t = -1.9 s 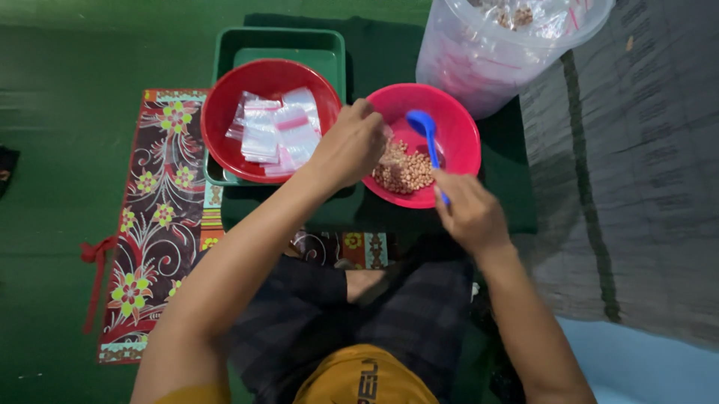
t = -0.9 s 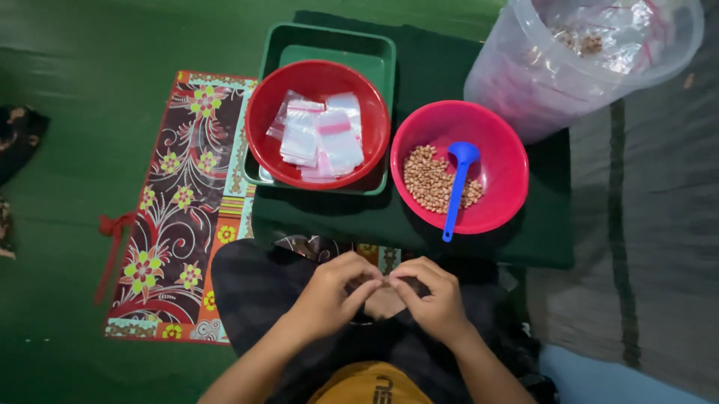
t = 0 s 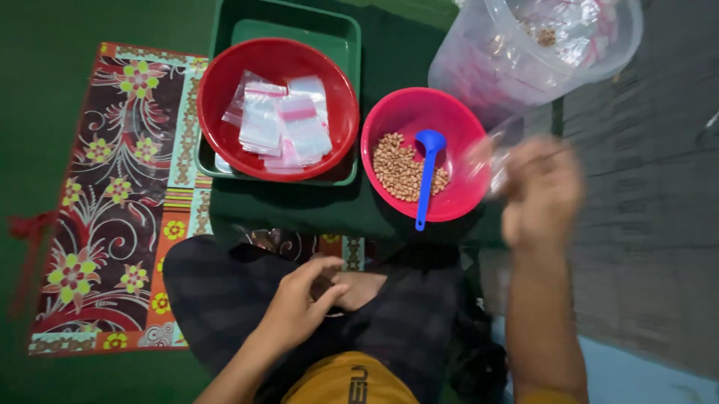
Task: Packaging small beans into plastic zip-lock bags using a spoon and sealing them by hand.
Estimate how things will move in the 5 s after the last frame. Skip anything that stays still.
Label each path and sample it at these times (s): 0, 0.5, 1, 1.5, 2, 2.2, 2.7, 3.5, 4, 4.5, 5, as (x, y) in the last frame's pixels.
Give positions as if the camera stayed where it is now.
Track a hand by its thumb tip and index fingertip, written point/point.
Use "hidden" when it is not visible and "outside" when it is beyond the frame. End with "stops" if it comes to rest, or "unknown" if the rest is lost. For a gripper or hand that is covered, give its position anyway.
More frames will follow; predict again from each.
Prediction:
small clear zip-lock bag: hidden hidden hidden hidden (274, 129) (278, 127) (342, 245) (344, 285) (327, 286) (333, 279) (341, 294)
left hand: (345, 288)/(343, 264) (310, 266)/(312, 259) (298, 145)/(299, 139) (296, 135)/(272, 151) (268, 118)/(273, 115) (274, 132)/(272, 121) (320, 244)/(329, 233) (340, 279)/(340, 267) (321, 287)/(319, 286) (340, 294)/(337, 297) (344, 293)/(343, 295)
right hand: (516, 156)/(529, 162) (481, 223)/(476, 222) (428, 269)/(424, 267) (402, 271)/(398, 269) (393, 280)/(389, 272) (374, 282)/(372, 269) (356, 241)/(356, 235) (343, 277)/(341, 272) (336, 280)/(344, 269) (339, 293)/(338, 286) (344, 289)/(349, 286)

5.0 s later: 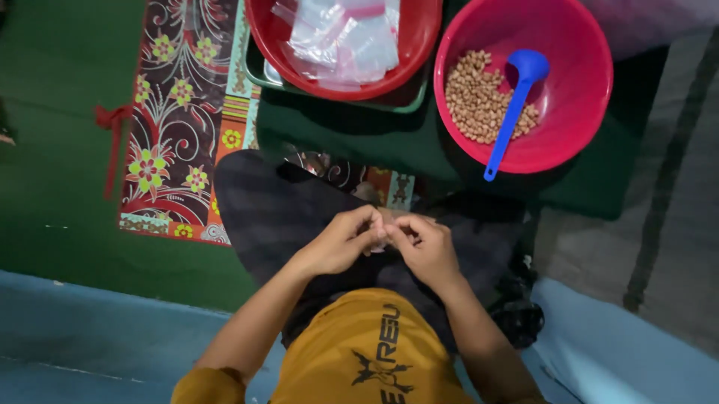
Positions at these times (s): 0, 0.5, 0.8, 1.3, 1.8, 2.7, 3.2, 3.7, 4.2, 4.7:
blue plastic spoon: (517, 104) (517, 104) (517, 104) (517, 104) (515, 76) (598, 95) (577, 99) (550, 108) (517, 111) (517, 111)
small clear zip-lock bag: (382, 233) (385, 217) (391, 222) (392, 223) (381, 230) (497, 90) (498, 84) (486, 88) (503, 98) (436, 213)
left hand: (385, 234)/(384, 235) (380, 218)/(372, 223) (389, 245)/(380, 237) (389, 230)/(386, 226) (377, 243)/(386, 234) (488, 83)/(481, 85) (485, 78)/(476, 88) (487, 61)/(479, 69) (483, 94)/(479, 108) (420, 214)/(438, 183)
right hand: (386, 229)/(391, 226) (397, 222)/(404, 234) (404, 227)/(412, 235) (466, 178)/(491, 137) (540, 121)/(533, 101) (708, 191)/(678, 161) (661, 195)/(641, 161) (588, 166)/(583, 145) (503, 186)/(553, 150) (445, 216)/(444, 216)

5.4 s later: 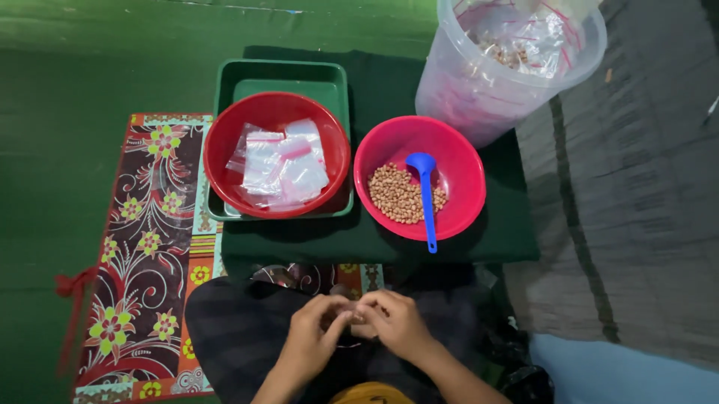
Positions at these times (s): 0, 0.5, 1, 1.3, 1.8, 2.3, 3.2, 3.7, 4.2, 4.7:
small clear zip-lock bag: (354, 314) (350, 312) (350, 315) (386, 264) hidden hidden hidden hidden hidden hidden
small clear zip-lock bag: hidden hidden hidden hidden hidden hidden (261, 161) (353, 323) (356, 302) (353, 318)
left hand: (351, 313)/(351, 305) (344, 310)/(345, 309) (341, 314)/(345, 319) (346, 318)/(339, 283) (341, 325)/(343, 310) (271, 169)/(256, 160) (261, 151)/(261, 147) (351, 325)/(350, 323) (357, 319)/(356, 316) (351, 314)/(347, 322)
right hand: (360, 307)/(359, 309) (353, 310)/(354, 310) (357, 317)/(349, 321) (399, 252)/(398, 254) (454, 227)/(445, 230) (410, 317)/(407, 316) (387, 323)/(384, 321) (360, 324)/(356, 323) (356, 323)/(361, 317) (365, 317)/(364, 319)

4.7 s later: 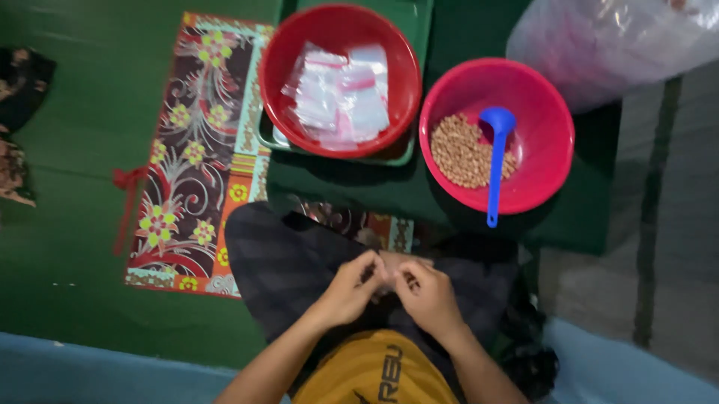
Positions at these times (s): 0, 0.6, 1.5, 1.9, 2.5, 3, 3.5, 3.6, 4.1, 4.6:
blue plastic spoon: (497, 158) (497, 158) (497, 158) (505, 143) (536, 147) (524, 144) (504, 166) (500, 166) (492, 156) (492, 156)
small clear zip-lock bag: (388, 275) (397, 266) (409, 256) (442, 174) (454, 134) (466, 126) (471, 135) (464, 141) (421, 271) (405, 279)
left hand: (388, 271)/(382, 278) (395, 267)/(392, 267) (390, 268)/(401, 256) (428, 167)/(431, 166) (445, 136)/(462, 132) (450, 126)/(454, 129) (474, 134)/(467, 127) (449, 146)/(456, 138) (417, 265)/(423, 257) (401, 276)/(401, 278)
right hand: (400, 275)/(399, 278) (403, 265)/(400, 274) (460, 239)/(490, 237) (491, 193)/(504, 165) (608, 188)/(586, 172) (565, 210)/(563, 185) (495, 212)/(505, 195) (481, 214)/(496, 194) (426, 266)/(426, 267) (406, 277)/(409, 276)

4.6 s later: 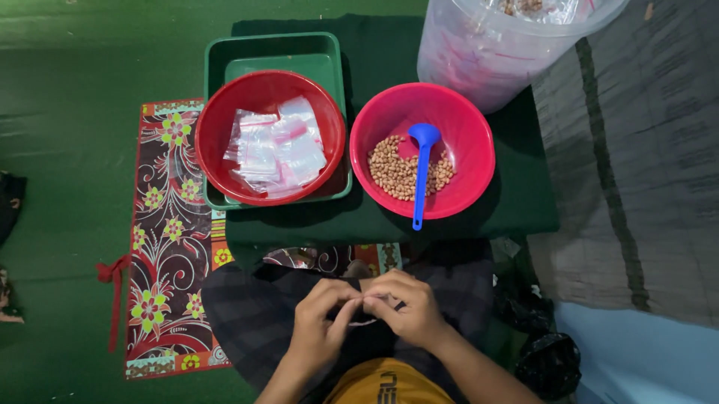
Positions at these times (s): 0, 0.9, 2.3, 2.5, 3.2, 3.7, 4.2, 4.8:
small clear zip-lock bag: (363, 301) (548, 36) hidden hidden hidden hidden hidden hidden
small clear zip-lock bag: hidden hidden hidden hidden (250, 181) (349, 308) (368, 290) (355, 296)
left hand: (358, 299)/(359, 300) (364, 323)/(366, 308) (251, 274)/(248, 277) (248, 194)/(242, 196) (255, 174)/(252, 172) (341, 295)/(338, 286) (360, 289)/(359, 284) (356, 297)/(359, 303)
right hand: (364, 298)/(367, 297) (592, 30)/(580, 9) (447, 233)/(471, 247) (449, 237)/(471, 250) (412, 286)/(415, 278) (357, 302)/(357, 290) (371, 290)/(378, 281) (360, 294)/(359, 297)

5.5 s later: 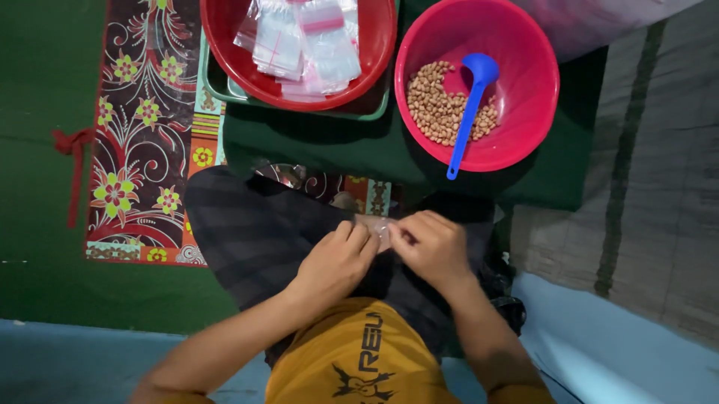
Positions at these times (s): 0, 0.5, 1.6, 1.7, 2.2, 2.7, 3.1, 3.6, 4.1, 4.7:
blue plastic spoon: (472, 108) (478, 94) (547, 84) (562, 80) (539, 76) (533, 80) (536, 82) (508, 106) (511, 96) (511, 96)
small clear zip-lock bag: (380, 232) (354, 219) (439, 68) (449, 65) (455, 66) (450, 68) (449, 73) (432, 63) (451, 138) (393, 210)
left hand: (368, 250)/(370, 237) (354, 219)/(352, 220) (437, 72)/(441, 64) (437, 74)/(438, 50) (438, 80)/(442, 44) (436, 80)/(439, 42) (438, 85)/(442, 50) (428, 52)/(425, 46) (457, 149)/(452, 144) (387, 211)/(389, 201)
right hand: (393, 221)/(399, 233) (452, 159)/(458, 131) (631, 126)/(615, 112) (654, 132)/(636, 114) (602, 131)/(593, 109) (597, 135)/(592, 114) (601, 136)/(595, 113) (557, 129)/(552, 122) (459, 185)/(514, 143) (396, 208)/(397, 207)

